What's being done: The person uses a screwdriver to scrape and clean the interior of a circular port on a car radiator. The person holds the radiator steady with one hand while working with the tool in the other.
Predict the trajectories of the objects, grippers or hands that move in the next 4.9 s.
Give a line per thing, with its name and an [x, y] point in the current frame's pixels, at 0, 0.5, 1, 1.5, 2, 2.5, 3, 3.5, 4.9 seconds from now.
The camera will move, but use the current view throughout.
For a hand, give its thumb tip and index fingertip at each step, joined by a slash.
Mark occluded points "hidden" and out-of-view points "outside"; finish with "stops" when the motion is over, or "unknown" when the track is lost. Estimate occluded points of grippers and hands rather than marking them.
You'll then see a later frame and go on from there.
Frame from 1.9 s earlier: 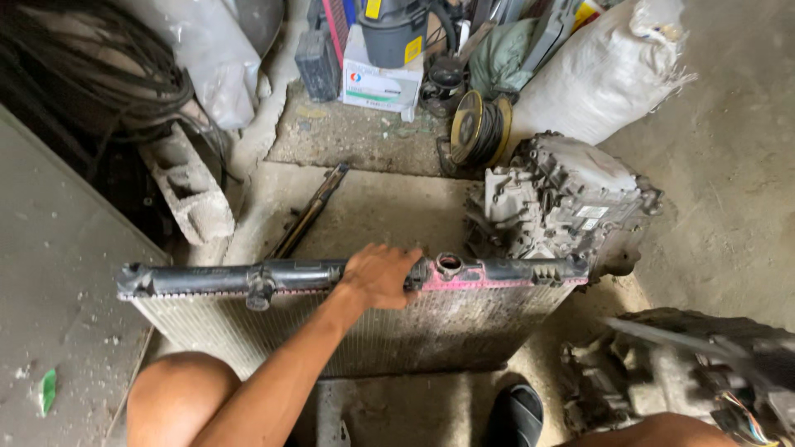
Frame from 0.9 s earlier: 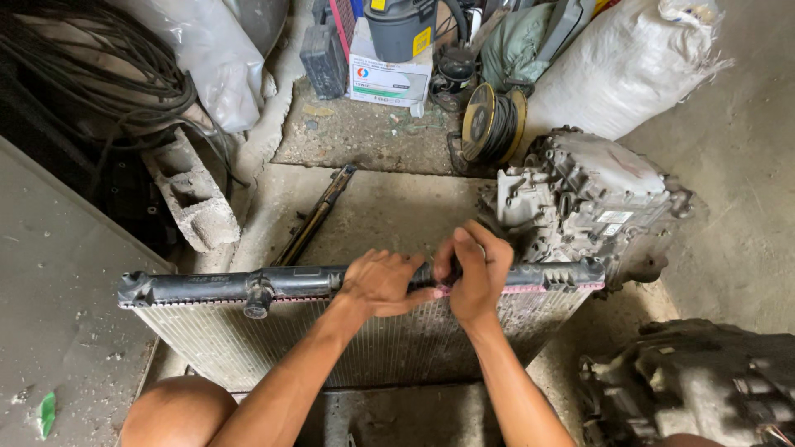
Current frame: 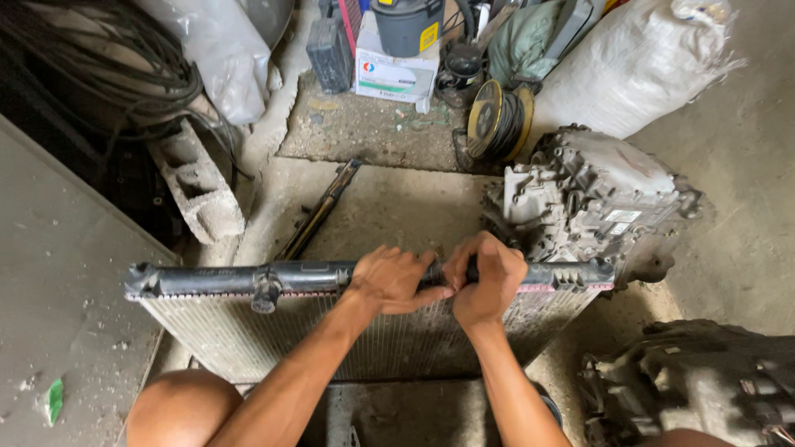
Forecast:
car radiator: [366, 320] [368, 318] [370, 323] [368, 321] [364, 308] [363, 297] [364, 292] [364, 313] [353, 328]
black and red screwdriver: [472, 267] [473, 244] [464, 224] [482, 259] [637, 326] [659, 368] [703, 402] [674, 355] [521, 272]
left hand: [448, 295]/[426, 257] [451, 286]/[429, 259] [451, 284]/[434, 259] [448, 286]/[428, 263] [433, 242]/[409, 249] [408, 213]/[391, 230] [408, 212]/[395, 205] [441, 229]/[396, 259] [470, 274]/[429, 284]
right hand: [493, 240]/[467, 271] [495, 211]/[468, 242] [483, 175]/[465, 202] [521, 220]/[485, 254] [791, 345]/[665, 355] [786, 419]/outside outside outside [552, 248]/[515, 274]

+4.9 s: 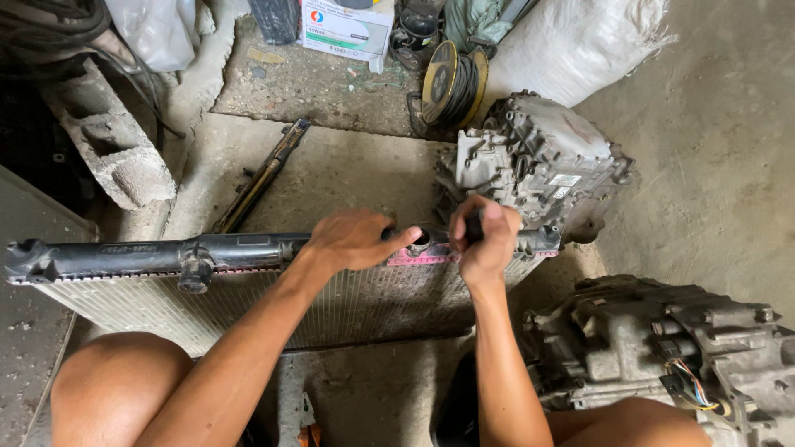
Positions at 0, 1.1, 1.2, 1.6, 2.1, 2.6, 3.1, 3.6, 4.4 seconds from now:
black and red screwdriver: [467, 232] [480, 226] [491, 235] [499, 243] [495, 250] [486, 209] [497, 232] [489, 247] [474, 220]
left hand: [418, 236]/[378, 249] [428, 249]/[401, 244] [437, 255]/[408, 239] [469, 269]/[434, 247] [465, 272]/[433, 248] [459, 260]/[436, 243] [463, 267]/[437, 245] [466, 274]/[436, 243] [457, 266]/[443, 244]
right hand: [497, 207]/[462, 235] [512, 185]/[482, 210] [546, 195]/[509, 218] [560, 215]/[520, 236] [547, 226]/[506, 248] [528, 165]/[497, 193] [539, 204]/[501, 227] [531, 224]/[493, 244] [505, 180]/[474, 213]

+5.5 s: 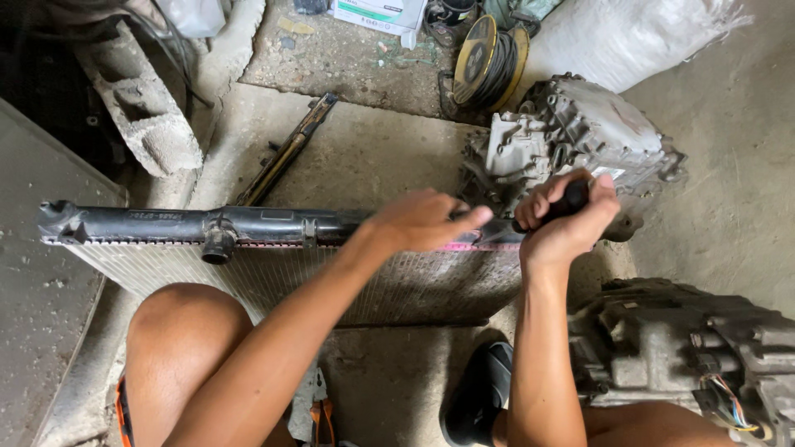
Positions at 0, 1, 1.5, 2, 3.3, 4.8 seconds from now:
car radiator: [320, 264] [338, 257] [338, 258] [340, 259] [342, 256] [388, 223]
black and red screwdriver: [528, 220] [532, 237] [499, 236] [483, 239] [456, 317] [538, 270]
left hand: [486, 218]/[438, 243] [464, 206]/[417, 208] [461, 205]/[404, 224] [467, 204]/[411, 220] [481, 223]/[445, 211] [490, 215]/[479, 172]
right hand: [609, 184]/[560, 201] [624, 229]/[571, 237] [586, 219]/[542, 238] [554, 225]/[517, 241] [462, 310]/[471, 319] [539, 247]/[536, 278]

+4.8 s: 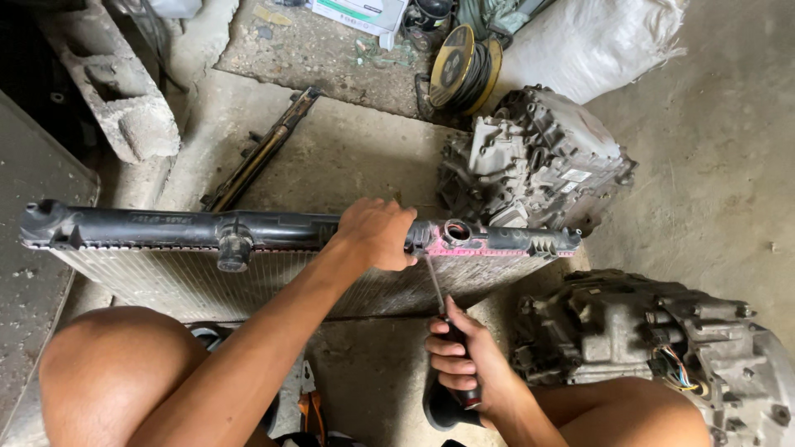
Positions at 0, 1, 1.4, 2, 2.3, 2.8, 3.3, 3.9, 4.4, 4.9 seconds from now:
car radiator: [311, 266] [277, 271] [276, 274] [283, 279] [290, 277] [286, 274] [285, 267] [286, 265] [286, 264] [280, 261]
black and red screwdriver: [447, 320] [414, 311] [430, 299] [426, 231] [421, 222] [374, 218] [400, 229] [382, 234] [375, 246] [370, 243]
left hand: [410, 263]/[404, 219] [392, 281]/[370, 235] [397, 278]/[369, 241] [404, 267]/[378, 251] [404, 265]/[384, 235] [382, 262]/[358, 242] [367, 234]/[351, 211] [366, 245]/[345, 210] [356, 248]/[343, 207] [346, 244]/[332, 211]
right hand: [450, 298]/[444, 329] [419, 289]/[416, 306] [437, 277]/[418, 271] [431, 223]/[418, 216] [457, 246]/[435, 247] [361, 170]/[361, 164] [400, 201]/[401, 229] [378, 218]/[378, 228] [373, 226]/[370, 255] [367, 223]/[365, 247]

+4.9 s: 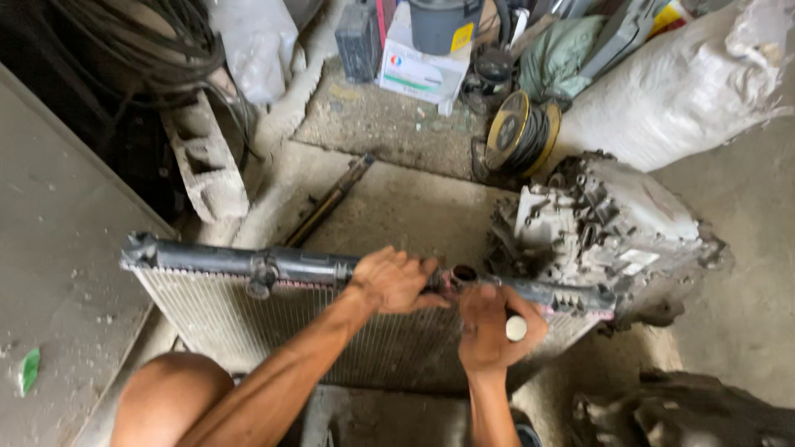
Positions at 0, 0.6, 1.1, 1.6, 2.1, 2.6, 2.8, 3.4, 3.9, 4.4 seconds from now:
car radiator: [364, 318] [338, 317] [329, 319] [333, 326] [339, 329] [338, 328] [338, 329] [336, 320] [327, 318] [327, 323]
black and red screwdriver: [489, 313] [440, 260] [425, 250] [455, 318] [440, 329] [439, 312] [442, 299] [432, 255] [430, 285] [459, 334]
left hand: [445, 306]/[427, 262] [420, 301]/[406, 277] [409, 297]/[398, 276] [415, 296]/[400, 278] [420, 320]/[400, 277] [419, 314]/[401, 277] [419, 310]/[402, 277] [412, 298]/[399, 279] [408, 294]/[395, 274] [406, 286]/[396, 276]
right hand: [487, 285]/[480, 317] [440, 229]/[435, 250] [420, 217]/[416, 238] [458, 297]/[455, 326] [436, 305]/[436, 337] [440, 285]/[438, 313] [445, 271]/[439, 297] [426, 225]/[422, 241] [432, 260]/[427, 287] [483, 310]/[478, 340]

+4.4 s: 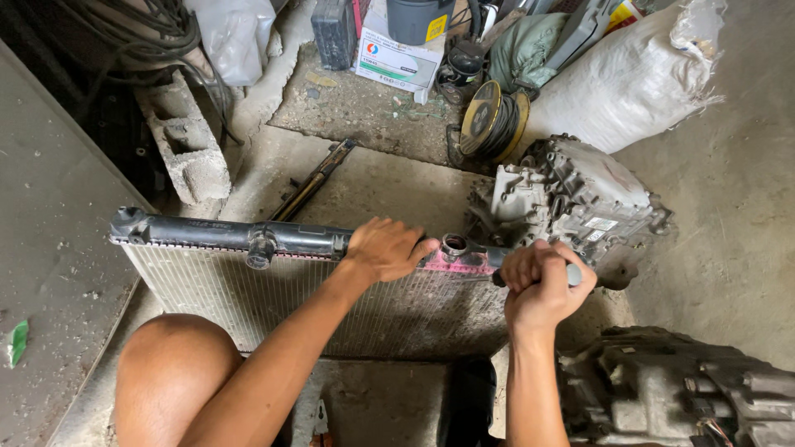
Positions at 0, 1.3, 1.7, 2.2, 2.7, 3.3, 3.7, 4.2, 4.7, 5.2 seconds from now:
black and red screwdriver: [515, 276] [490, 271] [489, 271] [501, 253] [518, 258] [534, 258] [526, 268] [490, 263] [479, 260] [492, 266]
left hand: [435, 242]/[416, 237] [439, 244]/[416, 240] [439, 245]/[419, 239] [439, 245]/[421, 235] [439, 246]/[420, 239] [438, 246]/[419, 240] [438, 245]/[422, 234] [436, 245]/[419, 233] [441, 267]/[419, 237] [442, 251]/[416, 244]
right hand: [542, 247]/[538, 280] [495, 254]/[495, 283] [492, 249]/[492, 278] [503, 226]/[504, 257] [533, 233]/[530, 260] [569, 232]/[564, 261] [558, 247]/[553, 275] [492, 241]/[493, 274] [476, 238]/[484, 267] [513, 242]/[515, 272]

